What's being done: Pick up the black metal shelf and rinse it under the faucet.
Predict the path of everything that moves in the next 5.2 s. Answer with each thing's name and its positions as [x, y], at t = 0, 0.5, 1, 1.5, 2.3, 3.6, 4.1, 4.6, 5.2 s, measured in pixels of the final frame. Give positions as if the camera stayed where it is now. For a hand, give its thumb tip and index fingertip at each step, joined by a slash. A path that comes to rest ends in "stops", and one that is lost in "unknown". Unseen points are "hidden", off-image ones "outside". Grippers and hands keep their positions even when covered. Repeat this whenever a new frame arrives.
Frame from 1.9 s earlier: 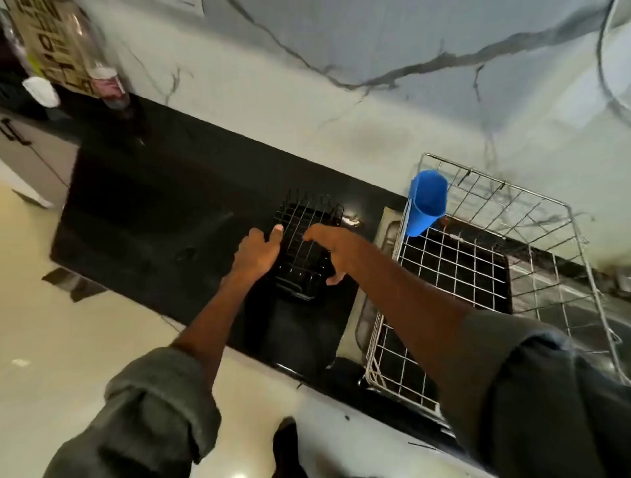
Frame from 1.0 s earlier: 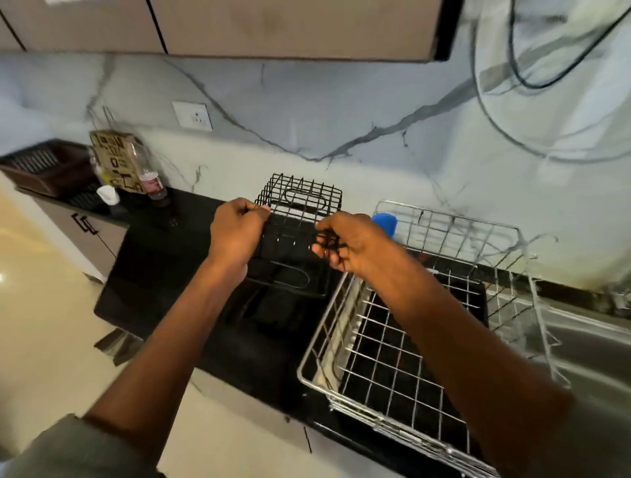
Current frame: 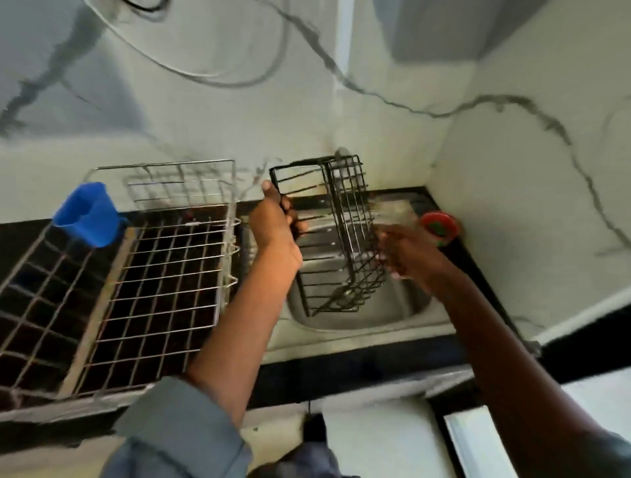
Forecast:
black wire shelf basket: [333, 237] [368, 232] [378, 219] [367, 220] [360, 221] [355, 221] [353, 221] [374, 215] [387, 206]
chrome faucet handle: hidden [341, 165] [338, 179] [337, 190] [331, 199] [335, 193] stops
left hand: [267, 183]/[288, 204] [348, 209]/[357, 229] [367, 217]/[364, 231] [336, 196]/[333, 197] [325, 197]/[324, 203] [306, 219]/[305, 218] [305, 221]/[311, 219] [322, 232]/[325, 225] [340, 229]/[343, 217]
right hand: [382, 240]/[373, 242] [376, 193]/[369, 221] [374, 207]/[374, 220] [362, 208]/[367, 211] [361, 209]/[361, 211] [395, 185]/[384, 202] [386, 212]/[385, 201] [403, 204]/[407, 189] [408, 202]/[416, 182]

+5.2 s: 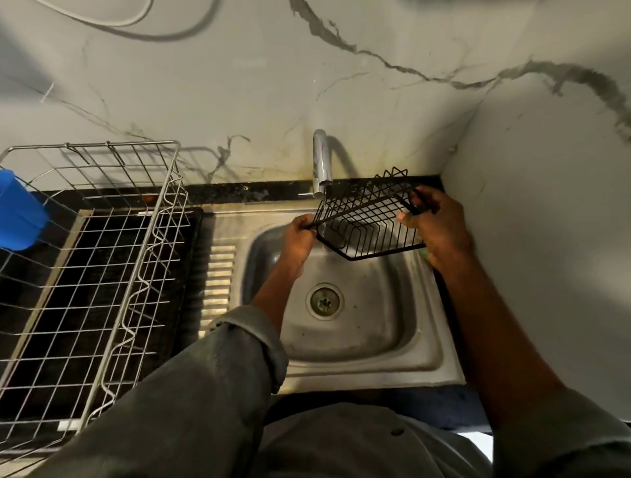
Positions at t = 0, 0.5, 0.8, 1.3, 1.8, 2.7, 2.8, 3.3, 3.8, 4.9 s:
black wire shelf basket: [371, 218] [382, 227] [360, 238] [343, 245] [313, 242] [351, 238] [357, 237] [356, 239] [356, 234] [335, 229]
left hand: [314, 236]/[318, 223] [334, 244]/[340, 235] [334, 236]/[337, 211] [316, 220]/[321, 221] [277, 227]/[280, 232] [314, 210]/[324, 215] [320, 206]/[335, 214] [313, 218]/[328, 215] [310, 215]/[325, 212] [302, 214]/[302, 216]
right hand: [397, 218]/[414, 190] [403, 222]/[421, 190] [357, 220]/[379, 191] [333, 238]/[341, 205] [340, 226]/[347, 194] [384, 201]/[380, 222] [389, 202]/[386, 223] [378, 205]/[387, 213] [377, 202]/[383, 212] [367, 200]/[363, 208]

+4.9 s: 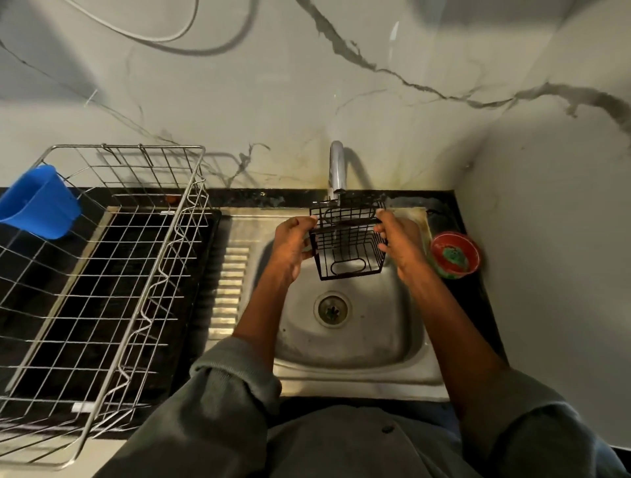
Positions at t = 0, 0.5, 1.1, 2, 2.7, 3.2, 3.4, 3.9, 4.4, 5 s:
black wire shelf basket: [347, 237] [353, 240] [324, 254] [340, 267] [328, 273] [348, 262] [350, 260] [359, 249] [370, 241] [369, 236]
left hand: [316, 220]/[316, 223] [326, 222]/[324, 224] [303, 245]/[298, 248] [292, 255]/[301, 263] [287, 255]/[299, 260] [302, 250]/[314, 256] [309, 246]/[322, 254] [320, 246]/[331, 247] [331, 249]/[333, 240] [345, 237]/[348, 227]
right hand: [379, 210]/[376, 217] [388, 212]/[384, 230] [354, 229]/[354, 231] [359, 250]/[349, 249] [356, 253]/[342, 256] [368, 242]/[357, 241] [369, 242]/[359, 240] [366, 229]/[364, 227] [352, 221]/[358, 223] [372, 213]/[363, 229]

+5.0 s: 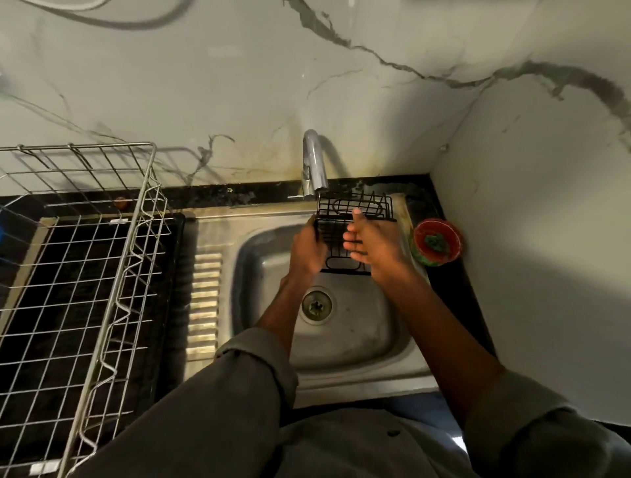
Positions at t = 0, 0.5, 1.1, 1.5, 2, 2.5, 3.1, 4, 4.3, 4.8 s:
black wire shelf basket: [353, 233] [351, 247] [354, 254] [352, 247] [381, 226] [369, 232] [334, 247] [272, 261] [281, 252] [297, 238]
left hand: [327, 234]/[329, 223] [322, 229]/[327, 222] [307, 268]/[313, 275] [299, 252]/[310, 256] [314, 245]/[331, 251] [308, 249]/[318, 246] [273, 252]/[277, 250] [213, 290]/[208, 284] [222, 291]/[215, 271] [232, 246]/[238, 240]
right hand: [356, 210]/[348, 227] [358, 244]/[371, 199] [359, 222]/[386, 208] [381, 215]/[401, 220] [404, 211]/[431, 213] [417, 248]/[419, 217] [392, 251]/[380, 218] [323, 236]/[311, 230] [332, 229]/[324, 217] [360, 220]/[349, 212]

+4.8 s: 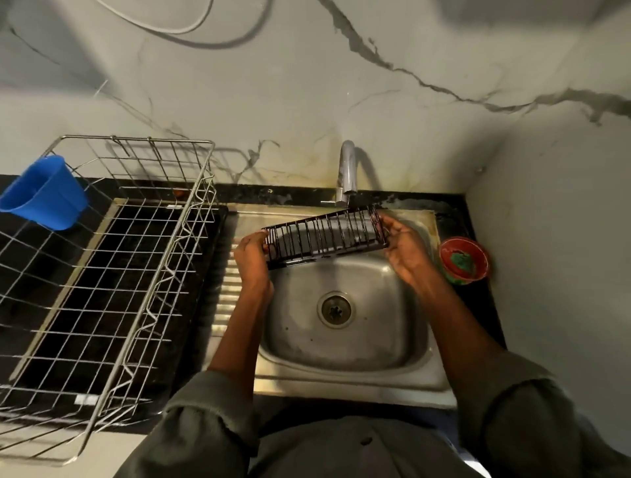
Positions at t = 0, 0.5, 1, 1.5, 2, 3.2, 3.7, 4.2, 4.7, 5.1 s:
black wire shelf basket: [323, 237] [355, 245] [366, 250] [357, 263] [338, 273] [378, 254] [343, 254] [365, 251] [353, 259] [366, 262]
left hand: [265, 236]/[271, 233] [295, 242]/[307, 239] [311, 272]/[316, 270] [332, 273]/[331, 284] [317, 278]/[324, 292] [349, 256]/[359, 268] [313, 245]/[330, 254] [321, 242]/[334, 248] [304, 184]/[327, 200] [301, 188]/[325, 198]
right hand: [385, 227]/[376, 219] [409, 210]/[406, 216] [384, 235]/[398, 226] [356, 263]/[361, 245] [327, 269]/[346, 240] [366, 229]/[407, 203] [367, 221]/[366, 213] [376, 225]/[381, 214] [376, 230]/[364, 231] [392, 236]/[382, 245]

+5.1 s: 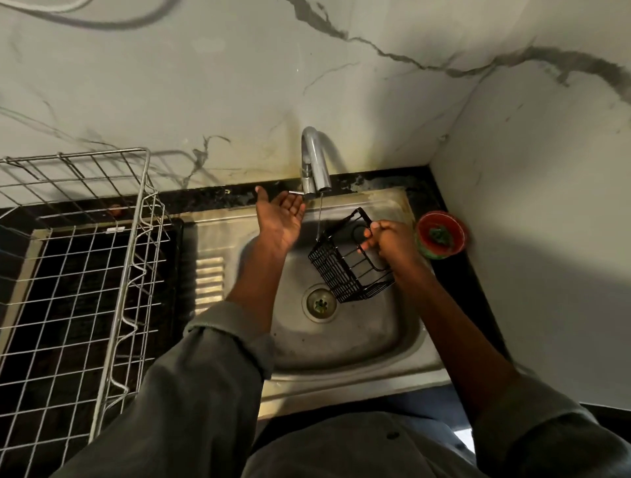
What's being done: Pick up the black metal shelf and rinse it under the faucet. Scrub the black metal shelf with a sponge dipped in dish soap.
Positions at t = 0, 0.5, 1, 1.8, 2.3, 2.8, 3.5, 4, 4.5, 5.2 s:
black wire shelf basket: [350, 257] [353, 264] [348, 260] [367, 267] [377, 268] [370, 268] [364, 272] [361, 275] [357, 272] [353, 271]
green sponge: [440, 236] [440, 236] [440, 236] [437, 235] [429, 232] [428, 232] [427, 233] [422, 231] [430, 214] [352, 243]
chrome faucet handle: [297, 193] [306, 182] [306, 182] [306, 182] [306, 182] [306, 182] [306, 182] [306, 182] [306, 182] hidden
left hand: [264, 186]/[292, 191] [286, 211]/[298, 219] [277, 247]/[300, 264] [324, 235]/[340, 255] [344, 235]/[356, 247] [340, 235]/[351, 244] [336, 239]/[350, 247] [332, 243]/[348, 250] [329, 241]/[345, 250] [330, 233]/[361, 243]
right hand: [373, 225]/[365, 237] [397, 232]/[391, 242] [412, 224]/[394, 241] [453, 243]/[445, 242] [447, 229]/[453, 225] [425, 230]/[437, 220] [441, 245]/[453, 233] [428, 234]/[440, 225] [443, 216]/[446, 214] [367, 253]/[356, 241]

